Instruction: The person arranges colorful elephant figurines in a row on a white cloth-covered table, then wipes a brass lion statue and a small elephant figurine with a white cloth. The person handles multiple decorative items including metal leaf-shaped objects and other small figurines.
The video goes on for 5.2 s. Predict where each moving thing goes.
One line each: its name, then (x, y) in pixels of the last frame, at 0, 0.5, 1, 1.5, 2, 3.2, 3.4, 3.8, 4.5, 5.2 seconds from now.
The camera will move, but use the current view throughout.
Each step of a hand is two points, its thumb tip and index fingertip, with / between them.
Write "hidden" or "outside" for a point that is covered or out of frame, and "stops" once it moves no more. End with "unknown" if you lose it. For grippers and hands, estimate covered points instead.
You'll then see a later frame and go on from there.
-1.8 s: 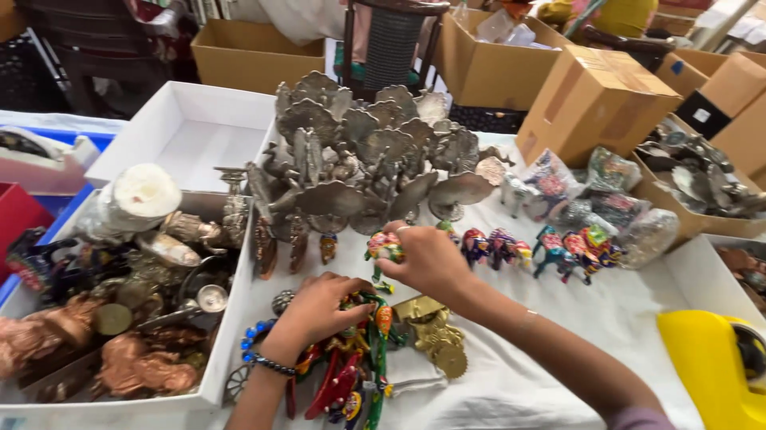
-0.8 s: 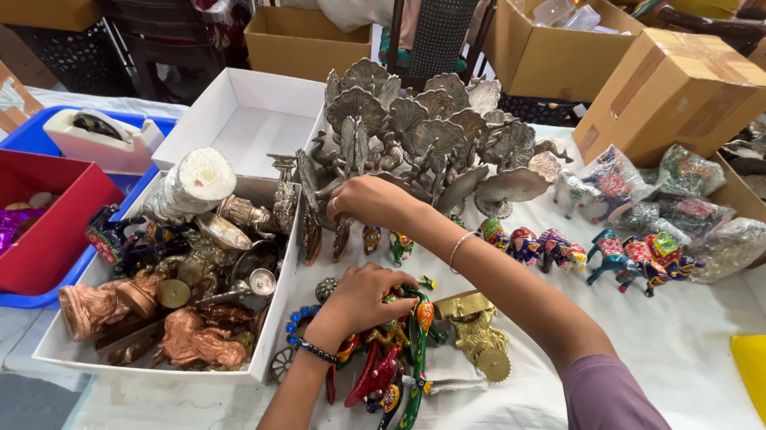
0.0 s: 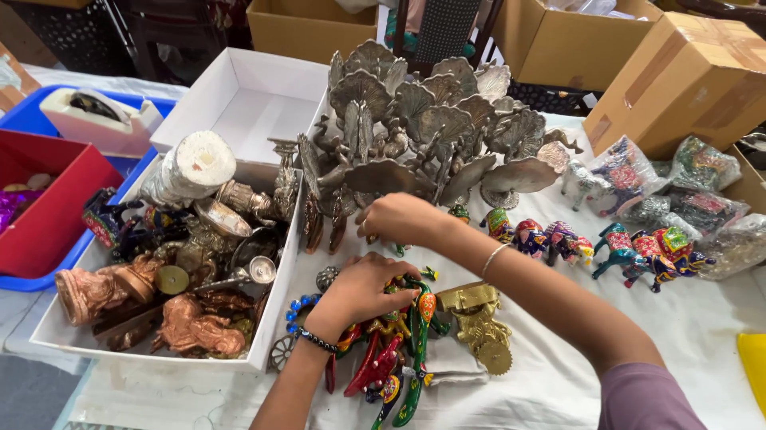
larger green painted elephant: (400, 247) (404, 242) (407, 238) (388, 234) (392, 234) (389, 228) stops
small green painted elephant: (460, 215) (460, 215) hidden hidden hidden (424, 242) (420, 241) (421, 234) stops
blue figurine with lime green back: (498, 226) (498, 226) (498, 226) (498, 226) (498, 226) (498, 226) (498, 226) (498, 226) (489, 232) (449, 231)
right hand: (381, 239)/(364, 235) (369, 239)/(367, 237) (420, 228)/(391, 231) (405, 222)/(370, 230) (415, 225)/(379, 229) (435, 233)/(415, 236) (432, 232)/(410, 237) (469, 218)/(440, 224) (495, 253)/(470, 212) (457, 255)/(435, 212)

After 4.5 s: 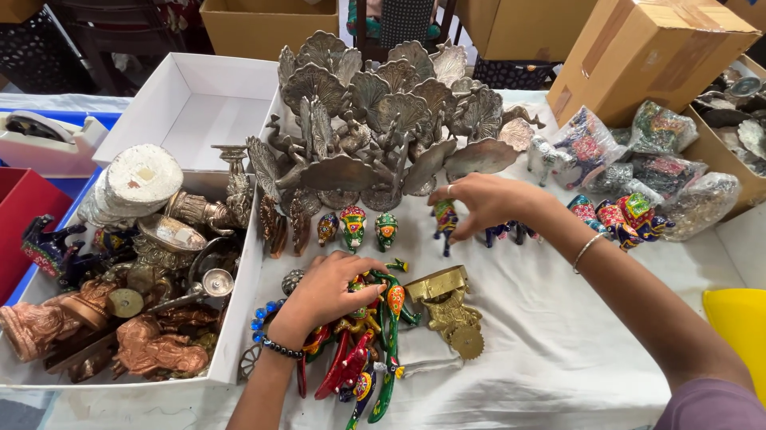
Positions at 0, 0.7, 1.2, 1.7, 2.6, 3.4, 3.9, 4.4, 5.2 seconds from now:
blue figurine with lime green back: (445, 222) (408, 224) stops
blue elephant with red back: (496, 233) (496, 233) (496, 217) (448, 222) (439, 226) stops
dark purple painted elephant: (522, 231) (522, 231) hidden hidden (523, 219) (479, 216) (469, 222) (473, 227) (473, 227)
tiny yellow and red elephant: (548, 226) (548, 226) (548, 226) (548, 226) (548, 226) hidden hidden hidden (493, 220)
right hand: (459, 241)/(431, 202) (419, 247)/(395, 206) (500, 243)/(470, 196) (453, 246)/(431, 203) (535, 245)/(501, 197) (480, 221)/(469, 204) (469, 211)/(459, 208) (532, 222)/(545, 203) (488, 231)/(484, 211)

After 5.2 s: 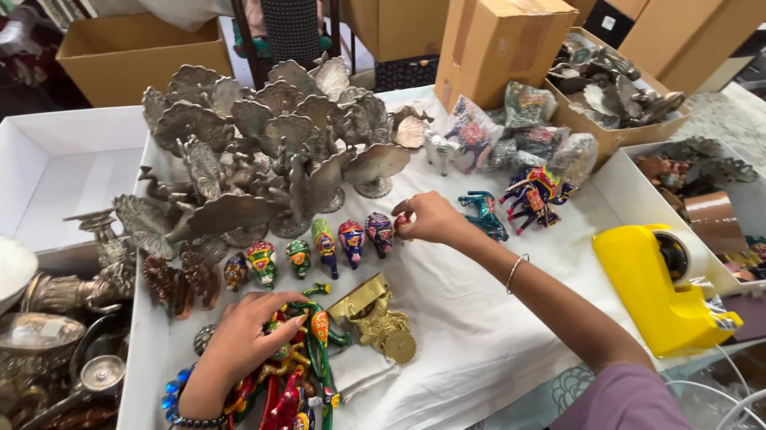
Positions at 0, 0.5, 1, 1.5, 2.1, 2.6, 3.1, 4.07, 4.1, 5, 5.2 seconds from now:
teal painted camel: (483, 213) (483, 213) (482, 218) (462, 218) (443, 222) (432, 226) stops
left hand: (298, 324)/(301, 303) (299, 325)/(301, 303) (296, 328)/(299, 296) (427, 225)/(418, 198) (478, 281)/(441, 239) (471, 273)/(423, 239) (467, 277)/(421, 241) stops
right hand: (403, 234)/(397, 215) (403, 234)/(399, 214) (471, 212)/(486, 190) (439, 216)/(453, 197) (425, 212)/(434, 201) (416, 207)/(423, 214) (412, 204)/(414, 204) (412, 208)/(414, 206) (412, 208)/(414, 206) (420, 204)/(415, 202) (419, 205)/(414, 203)

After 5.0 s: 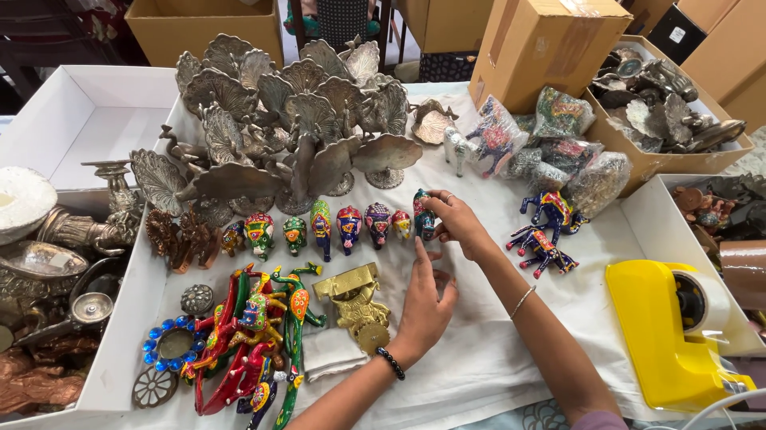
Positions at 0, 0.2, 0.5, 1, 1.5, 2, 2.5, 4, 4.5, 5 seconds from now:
navy camel with red saddle: (541, 248) (541, 248) (541, 248) (541, 248) (541, 248) (541, 248) (541, 248) (541, 248) (543, 249) (522, 215)
right hand: (425, 199)/(424, 198) (425, 200)/(422, 198) (423, 199)/(421, 198) (421, 197)/(419, 197) (419, 197)/(418, 198) (421, 197)/(418, 199) (426, 200)/(421, 196) (430, 199)/(427, 198) (536, 249)/(558, 229) (520, 234)/(536, 221)

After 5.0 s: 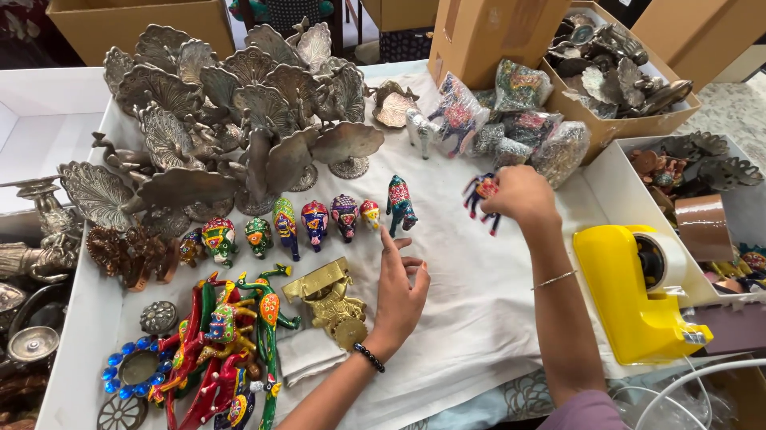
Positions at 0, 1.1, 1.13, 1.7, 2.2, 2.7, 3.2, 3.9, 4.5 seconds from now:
navy camel with red saddle: (483, 196) (428, 195) stops
blue camel with green and yellow saddle: (509, 189) (509, 189) (509, 189) (509, 189) (506, 192) (492, 175) (458, 174) (450, 178) (447, 179)
left hand: (424, 267)/(379, 224) (421, 269)/(378, 226) (421, 269)/(378, 226) (423, 270)/(379, 226) (466, 284)/(468, 253) (493, 215)/(468, 187) (481, 211)/(470, 185) (443, 170)/(454, 167) (440, 166)/(450, 160)
right hand: (486, 214)/(500, 199) (421, 188)/(431, 182) (421, 188)/(431, 181) (418, 193)/(426, 189) (499, 183)/(529, 174) (480, 182)/(500, 175) (455, 182)/(464, 163) (445, 184)/(455, 173) (452, 180)/(462, 163)

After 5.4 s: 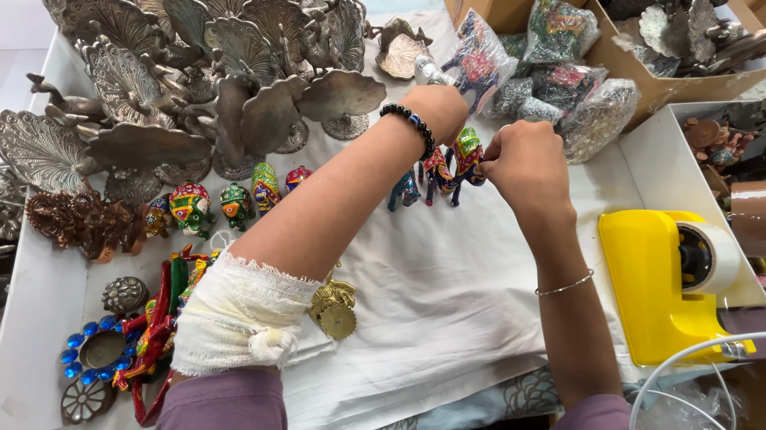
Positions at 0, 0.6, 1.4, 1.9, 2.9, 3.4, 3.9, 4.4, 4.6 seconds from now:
brass lion statue: (334, 306) (334, 306) (334, 306) (334, 306) (334, 306) (299, 312) (293, 314) (268, 295) (277, 338)
left hand: (442, 136)/(446, 127) (436, 154)/(443, 138) (437, 152)/(450, 138) (434, 145)/(442, 134) (353, 268)/(360, 234) (302, 290)/(305, 242) (299, 289)/(294, 256) (273, 262)/(302, 242) (292, 289)/(325, 273)
right hand: (484, 169)/(488, 153) (465, 157)/(486, 133) (458, 157)/(468, 130) (456, 154)/(471, 121) (431, 158)/(448, 115) (341, 309)/(338, 288) (341, 306)/(338, 287) (319, 361)/(310, 345) (347, 376)/(350, 370)

